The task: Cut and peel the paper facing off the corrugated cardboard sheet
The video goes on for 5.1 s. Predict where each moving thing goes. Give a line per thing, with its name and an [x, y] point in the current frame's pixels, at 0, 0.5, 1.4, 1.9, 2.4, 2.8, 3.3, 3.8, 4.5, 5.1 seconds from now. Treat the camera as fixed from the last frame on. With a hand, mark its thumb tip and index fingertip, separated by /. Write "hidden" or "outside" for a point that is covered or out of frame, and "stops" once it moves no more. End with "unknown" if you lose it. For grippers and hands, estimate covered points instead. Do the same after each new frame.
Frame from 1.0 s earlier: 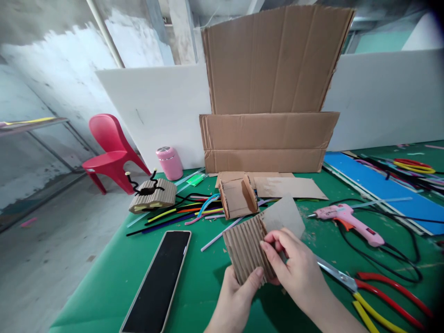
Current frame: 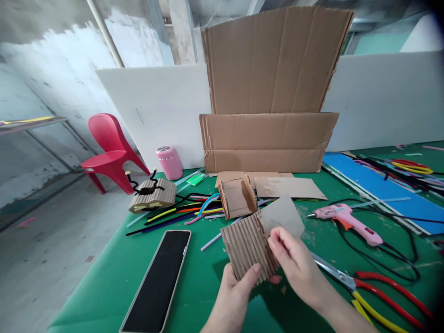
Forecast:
partly peeled corrugated cardboard sheet: [262, 237] [256, 239] [260, 250] [288, 259] [278, 250] [274, 249] [272, 250] [275, 249] [290, 248] [276, 247]
left hand: [258, 261]/[261, 252] [261, 264]/[264, 255] [270, 277]/[279, 264] [260, 259]/[266, 252] [264, 261]/[258, 245] [263, 263]/[258, 256] [263, 263]/[259, 257] [264, 263]/[258, 258] [274, 271]/[272, 261] [262, 262]/[256, 253]
right hand: [273, 238]/[274, 248] [266, 237]/[260, 228] [270, 235]/[273, 242] [281, 255]/[284, 266] [280, 244]/[274, 236] [267, 239]/[266, 240] [277, 235]/[275, 236] [269, 239]/[266, 236] [270, 236]/[270, 243] [273, 237]/[267, 233]

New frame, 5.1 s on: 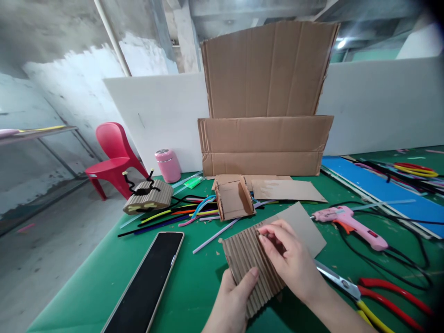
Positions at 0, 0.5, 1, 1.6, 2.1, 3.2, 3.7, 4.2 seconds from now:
partly peeled corrugated cardboard sheet: [271, 250] [275, 251] [267, 253] [268, 251] [271, 251] [272, 253] [257, 244] [239, 225]
left hand: [256, 266]/[251, 258] [263, 272]/[257, 264] [258, 268]/[250, 260] [257, 266]/[249, 254] [257, 267]/[255, 262] [263, 272]/[258, 266] [246, 260]/[240, 250] [219, 249]/[213, 232]
right hand: [266, 238]/[261, 234] [264, 235]/[263, 241] [269, 231]/[266, 232] [270, 232]/[271, 239] [259, 250]/[260, 258] [266, 231]/[266, 239] [329, 249]/[326, 235] unknown

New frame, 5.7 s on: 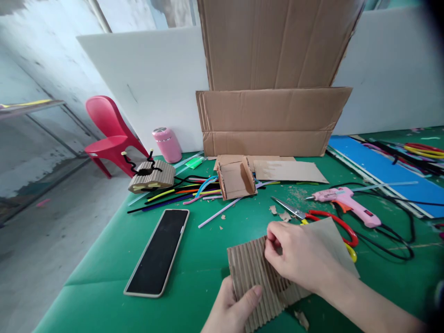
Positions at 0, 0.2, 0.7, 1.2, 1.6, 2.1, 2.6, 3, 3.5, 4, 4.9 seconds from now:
left hand: [258, 286]/[254, 273] [257, 282]/[255, 271] [255, 282]/[253, 271] [254, 278]/[252, 269] [257, 283]/[253, 273] [253, 274]/[252, 267] [254, 275]/[251, 261] [255, 276]/[251, 266] [254, 273]/[251, 263] [253, 272]/[247, 259] [255, 274]/[252, 259]
right hand: [273, 240]/[277, 247] [275, 238]/[277, 247] [267, 237]/[268, 245] [273, 239]/[274, 243] [272, 238]/[272, 246] [281, 233]/[285, 242] [267, 242]/[276, 247] [271, 241]/[275, 253] [273, 236]/[279, 250] [289, 224]/[292, 237] [273, 258]/[282, 266]

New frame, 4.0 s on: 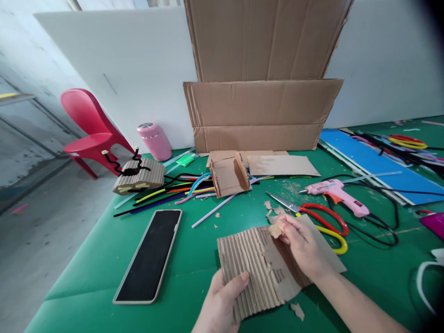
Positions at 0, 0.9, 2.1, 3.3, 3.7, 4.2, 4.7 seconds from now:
partly peeled corrugated cardboard sheet: [275, 263] [277, 262] [289, 245] [280, 244] stops
left hand: [248, 270]/[242, 256] [250, 272]/[247, 256] [258, 250]/[258, 235] [259, 247]/[249, 234] [259, 249]/[247, 229] [258, 249]/[245, 230] [259, 249]/[249, 228]
right hand: [283, 219]/[286, 232] [268, 254]/[277, 262] [275, 239]/[269, 232] [282, 230]/[280, 237] [272, 235]/[271, 236] [278, 230]/[278, 238] [271, 235]/[271, 240]

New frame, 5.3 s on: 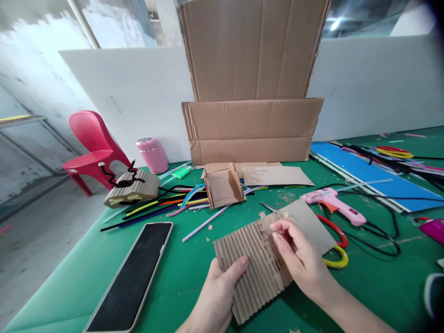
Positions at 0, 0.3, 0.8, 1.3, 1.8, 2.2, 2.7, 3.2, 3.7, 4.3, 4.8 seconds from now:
partly peeled corrugated cardboard sheet: [271, 254] [267, 246] [268, 243] [258, 240] [258, 238] [258, 240] [254, 239] stops
left hand: [246, 254]/[239, 241] [244, 250]/[236, 235] [248, 256]/[245, 243] [237, 245]/[233, 235] [238, 248]/[238, 238] [237, 248]/[237, 240] [232, 245]/[230, 236] stops
right hand: [279, 239]/[275, 239] [267, 254]/[262, 250] [265, 250]/[265, 257] [273, 249]/[267, 242] [265, 256]/[259, 255] [269, 252]/[272, 260] [267, 266]/[270, 261] [269, 258]/[270, 266] [280, 244]/[283, 252] [276, 245]/[278, 254] [270, 247]/[273, 257]

